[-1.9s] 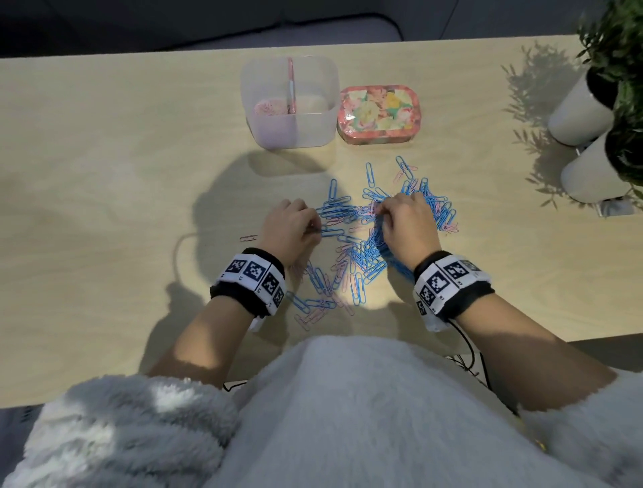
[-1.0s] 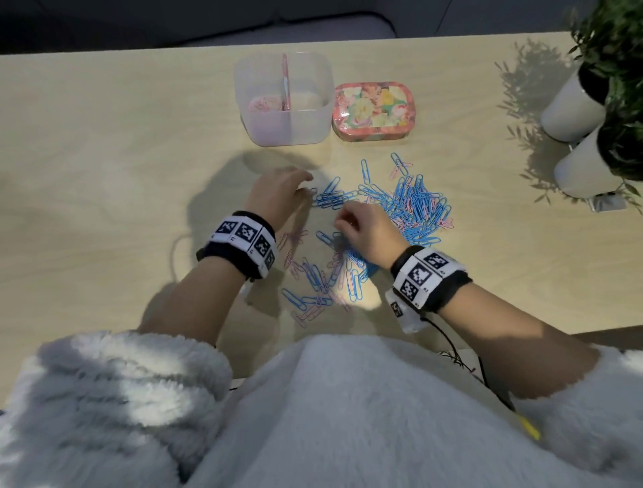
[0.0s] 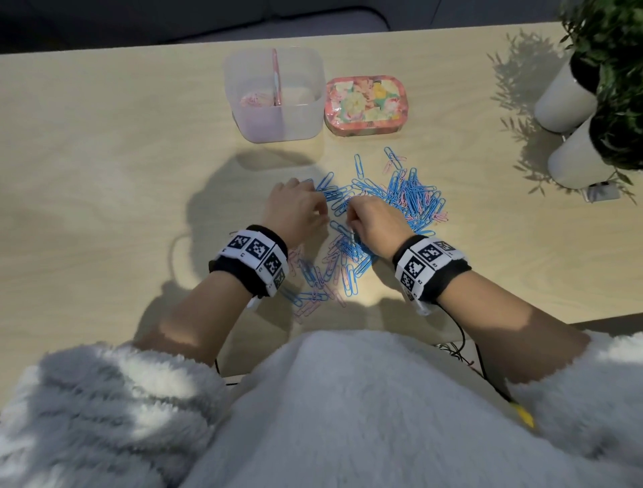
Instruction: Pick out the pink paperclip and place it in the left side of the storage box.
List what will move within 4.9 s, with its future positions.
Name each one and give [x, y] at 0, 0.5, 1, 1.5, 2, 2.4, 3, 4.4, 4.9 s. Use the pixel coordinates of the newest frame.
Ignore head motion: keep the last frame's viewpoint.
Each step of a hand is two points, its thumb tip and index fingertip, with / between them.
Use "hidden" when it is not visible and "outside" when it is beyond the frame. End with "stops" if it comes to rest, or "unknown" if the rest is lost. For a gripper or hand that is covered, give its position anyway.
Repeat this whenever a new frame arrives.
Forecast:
blue paperclip: [290, 297] [290, 297] [290, 297] [290, 297] [290, 297] [290, 297] [288, 294] [221, 282] [227, 273]
left hand: [328, 217]/[323, 211] [302, 232]/[298, 228] [279, 247]/[278, 241] [292, 257]/[291, 257] [305, 265]/[307, 265] [321, 222]/[327, 217] [280, 299]/[276, 289] [310, 301]/[291, 297] [223, 283]/[222, 280]
right hand: [357, 221]/[354, 222] [375, 239]/[360, 236] [316, 240]/[319, 233] [357, 231]/[347, 230] [347, 252]/[345, 256] [357, 237]/[352, 235] [333, 298]/[327, 286] [316, 285]/[314, 264] [310, 297]/[310, 288]

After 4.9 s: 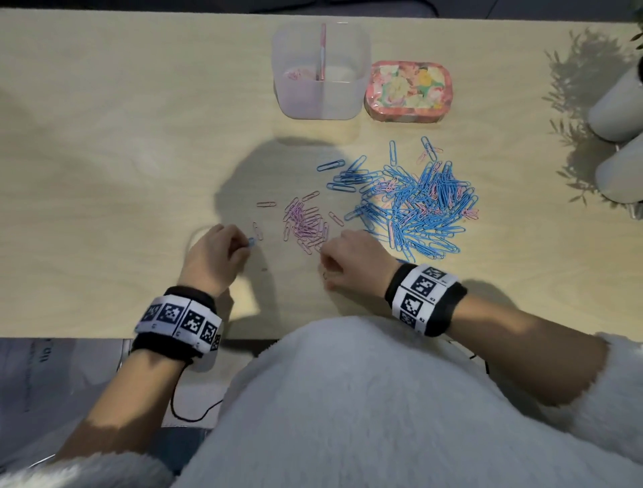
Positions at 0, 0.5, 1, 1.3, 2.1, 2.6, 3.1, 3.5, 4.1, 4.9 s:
bunch of pink paperclips: [305, 224] [303, 224] [301, 229] [301, 229] [298, 226] [306, 215] [314, 63] [300, 75] stops
blue paperclip: [250, 240] hidden hidden hidden [237, 238] stops
left hand: [245, 250]/[245, 247] [275, 222]/[278, 221] [254, 223]/[253, 220] [265, 210]/[261, 190] [297, 230]/[292, 222] [294, 216]/[292, 215] [291, 212]/[290, 211] [294, 188]/[290, 188] [296, 70]/[297, 73] [278, 223]/[274, 219]
right hand: [327, 275]/[329, 266] [317, 238]/[323, 222] [308, 210]/[299, 208] [321, 263]/[316, 228] [305, 226]/[302, 222] [311, 208]/[313, 208] [311, 69]/[311, 68] [327, 42]/[311, 44] [359, 211]/[357, 212] [340, 226]/[334, 223]

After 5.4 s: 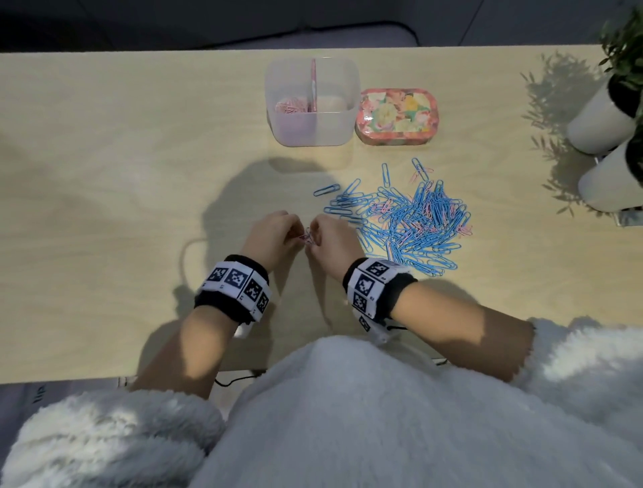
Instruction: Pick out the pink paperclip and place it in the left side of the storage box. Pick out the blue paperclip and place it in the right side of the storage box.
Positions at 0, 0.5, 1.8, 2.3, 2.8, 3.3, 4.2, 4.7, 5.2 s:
left hand: [301, 241]/[299, 235] [285, 223]/[283, 225] [353, 271]/[353, 275] [348, 293]/[344, 280] [304, 288]/[308, 280] [301, 262]/[301, 263] [348, 258]/[333, 253] [344, 259]/[342, 256] [361, 276]/[367, 273]
right hand: [309, 241]/[310, 234] [322, 239]/[313, 232] [331, 133]/[324, 142] [397, 288]/[399, 283] [358, 255]/[352, 256] [385, 238]/[377, 240] [372, 229]/[373, 235] [410, 234]/[407, 240] [363, 232]/[356, 232]

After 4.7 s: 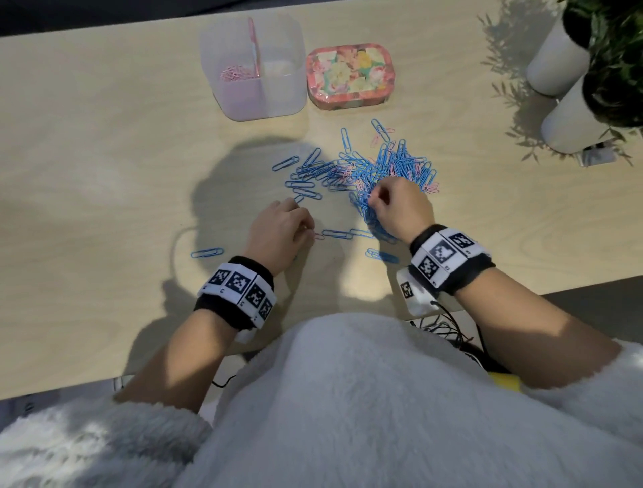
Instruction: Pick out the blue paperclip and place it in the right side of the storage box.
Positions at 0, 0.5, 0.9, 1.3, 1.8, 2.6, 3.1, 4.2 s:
left hand: [311, 233]/[309, 230] [328, 247]/[335, 243] [321, 206]/[320, 193] [312, 192]/[312, 192] [336, 188]/[334, 182] [279, 167]/[282, 171] [292, 174]/[298, 176] [304, 174]/[308, 174]
right hand: [375, 198]/[372, 205] [326, 203]/[320, 204] [349, 174]/[347, 176] [346, 207]/[346, 209] [371, 208]/[362, 212] [362, 188]/[360, 191] [350, 188]/[347, 195] [340, 186]/[340, 194]

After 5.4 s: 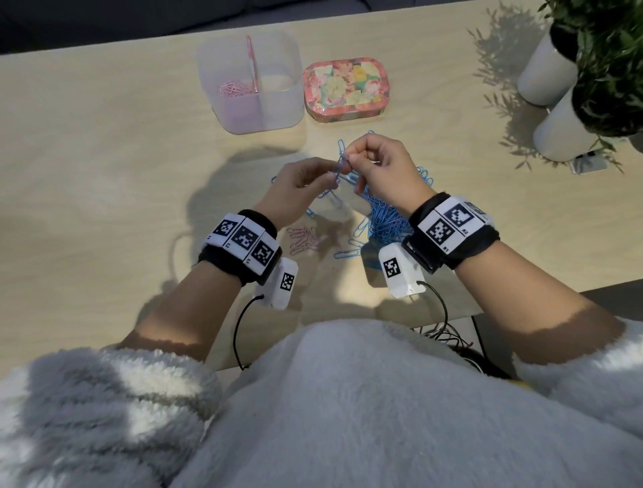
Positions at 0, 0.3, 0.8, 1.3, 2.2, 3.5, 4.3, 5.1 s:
blue paperclip: [339, 173] [333, 171] [348, 180] [276, 183] [261, 193] stops
left hand: [333, 176]/[340, 163] [312, 171]/[323, 171] [331, 171]/[336, 175] [266, 174]/[271, 173] [343, 255]/[337, 253] [332, 180]/[334, 174] [370, 188]/[370, 187] [335, 185]/[341, 177]
right hand: [353, 155]/[349, 159] [359, 164]/[349, 165] [352, 179]/[346, 175] [349, 216]/[341, 219] [407, 218]/[398, 217] [416, 195]/[410, 187] [415, 192]/[417, 179] [391, 192]/[380, 190]

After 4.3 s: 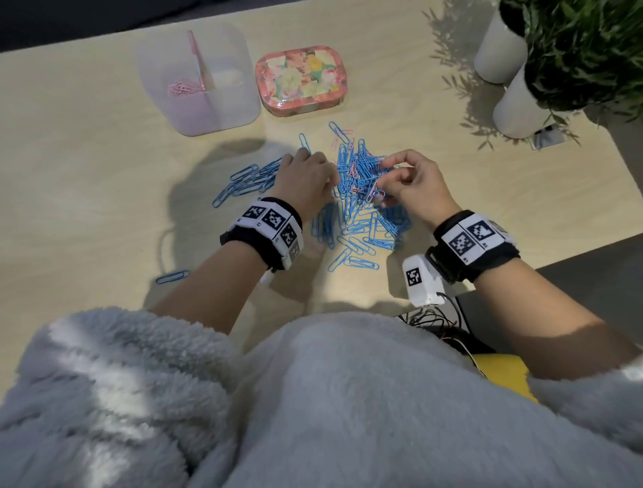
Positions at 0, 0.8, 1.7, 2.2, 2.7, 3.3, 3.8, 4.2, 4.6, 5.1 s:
bunch of pink paperclips: [275, 240] [275, 240] [275, 240] [278, 236] [275, 233] [221, 84] [179, 88] stops
few pink paperclips: hidden hidden hidden hidden hidden hidden [283, 234] [283, 234] [279, 230] [141, 104]
left hand: [334, 182]/[335, 180] [298, 181]/[304, 172] [250, 252]/[243, 235] [266, 254]/[266, 235] [266, 239]/[267, 237] [270, 232]/[279, 227] [278, 235]/[283, 233] [272, 231]/[268, 230] [262, 225]/[266, 225] [143, 105]/[144, 106]
right hand: [380, 182]/[381, 168] [356, 183]/[344, 183] [324, 233]/[320, 234] [280, 253]/[286, 230] [293, 231]/[284, 229] [223, 90]/[223, 97] [220, 109]/[213, 119] [286, 209]/[283, 207] [308, 177]/[305, 181] [197, 66]/[187, 72]

